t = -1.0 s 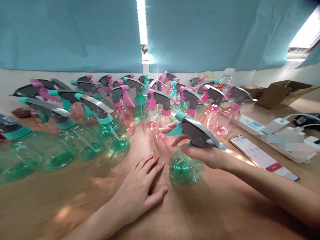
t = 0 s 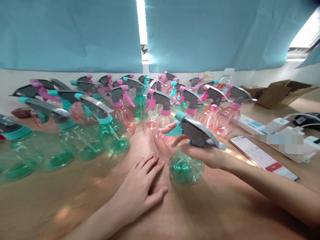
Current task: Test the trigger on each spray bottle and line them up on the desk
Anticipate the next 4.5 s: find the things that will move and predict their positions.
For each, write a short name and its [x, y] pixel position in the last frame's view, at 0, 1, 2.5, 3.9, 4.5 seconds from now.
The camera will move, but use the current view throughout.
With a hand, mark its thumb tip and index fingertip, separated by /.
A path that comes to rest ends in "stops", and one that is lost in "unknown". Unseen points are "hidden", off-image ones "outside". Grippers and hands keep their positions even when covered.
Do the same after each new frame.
green spray bottle with teal trigger: hidden hidden [142, 137] [139, 125] [139, 125]
left hand: [165, 188]/[165, 164] [165, 188]/[165, 164] [124, 198]/[133, 182] [123, 195]/[133, 182] [142, 182]/[150, 175]

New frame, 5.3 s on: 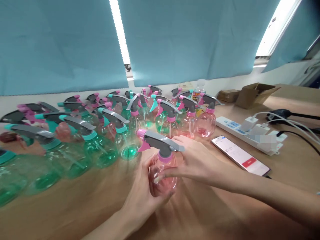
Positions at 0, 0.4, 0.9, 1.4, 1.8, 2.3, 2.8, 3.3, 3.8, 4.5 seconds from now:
light pink spray bottle with pink nozzle: [165, 167] [169, 160] [168, 161] [166, 160] [166, 160] [163, 159] [162, 158] [165, 158] [164, 156] [163, 156]
left hand: [171, 187]/[156, 155] [177, 182]/[164, 151] [173, 190]/[165, 156] [158, 185]/[156, 166] [158, 186]/[158, 166] [156, 184]/[157, 167] [157, 182]/[158, 169] [156, 182]/[157, 169] [157, 186]/[158, 165] [158, 186]/[158, 165]
right hand: [158, 172]/[162, 156] [157, 168]/[150, 138] [153, 157]/[146, 143] [157, 153]/[157, 147] [157, 149]/[158, 152] [153, 153]/[150, 145] [152, 155]/[152, 155] [152, 157]/[144, 143] [158, 148]/[160, 150] [157, 149]/[168, 153]

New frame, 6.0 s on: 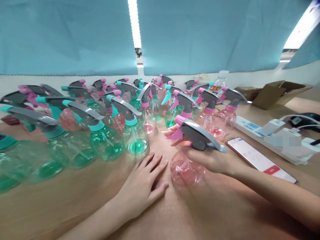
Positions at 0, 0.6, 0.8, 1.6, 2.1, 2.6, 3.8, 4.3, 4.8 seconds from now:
right hand: [184, 150]/[174, 140] [179, 145]/[179, 147] [178, 144]/[173, 143] [177, 146]/[169, 128] [177, 147]/[169, 126] [186, 151]/[180, 145] [182, 148]/[177, 142] unknown

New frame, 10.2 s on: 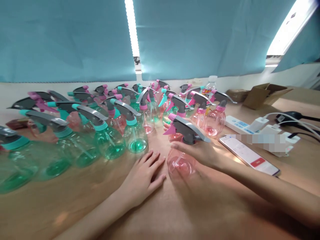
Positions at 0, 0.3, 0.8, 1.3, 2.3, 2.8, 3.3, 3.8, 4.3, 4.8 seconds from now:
light pink spray bottle with pink nozzle: [184, 151] [184, 151] [166, 137] [157, 129] [158, 125] stops
reddish pink spray bottle with teal nozzle tip: [181, 116] [181, 116] [181, 116] [181, 116] [181, 116] [179, 121] [192, 150] [201, 160] [197, 158] [191, 153]
left hand: [165, 176]/[164, 159] [164, 175]/[163, 159] [153, 188]/[156, 170] [152, 187]/[157, 172] [152, 186]/[156, 169] [151, 183]/[158, 172] [182, 182]/[171, 148] [199, 181]/[192, 152] [177, 186]/[174, 157] [166, 182]/[166, 162]
right hand: [169, 146]/[169, 130] [182, 161]/[182, 138] [163, 143]/[168, 129] [155, 132]/[160, 118] [168, 130]/[168, 122] [174, 123]/[182, 112] [185, 160]/[183, 133] [187, 153]/[193, 131] [178, 144]/[187, 145] [177, 140]/[185, 145]

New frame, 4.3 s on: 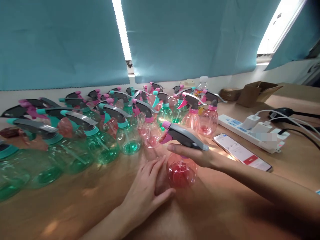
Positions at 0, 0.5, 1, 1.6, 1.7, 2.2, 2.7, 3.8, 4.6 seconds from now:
reddish pink spray bottle with teal nozzle tip: [182, 160] [173, 152] [169, 148] [170, 149] [169, 149] [172, 150] [175, 152] [175, 150] [171, 151]
left hand: [171, 189]/[167, 159] [159, 185]/[160, 165] stops
right hand: [166, 147]/[175, 147] [167, 143]/[175, 147] [166, 143]/[162, 137] [167, 144]/[162, 140] [167, 144]/[164, 140] [170, 152]/[159, 138] [176, 153]/[165, 143] [171, 152]/[159, 137] [167, 154]/[155, 134]

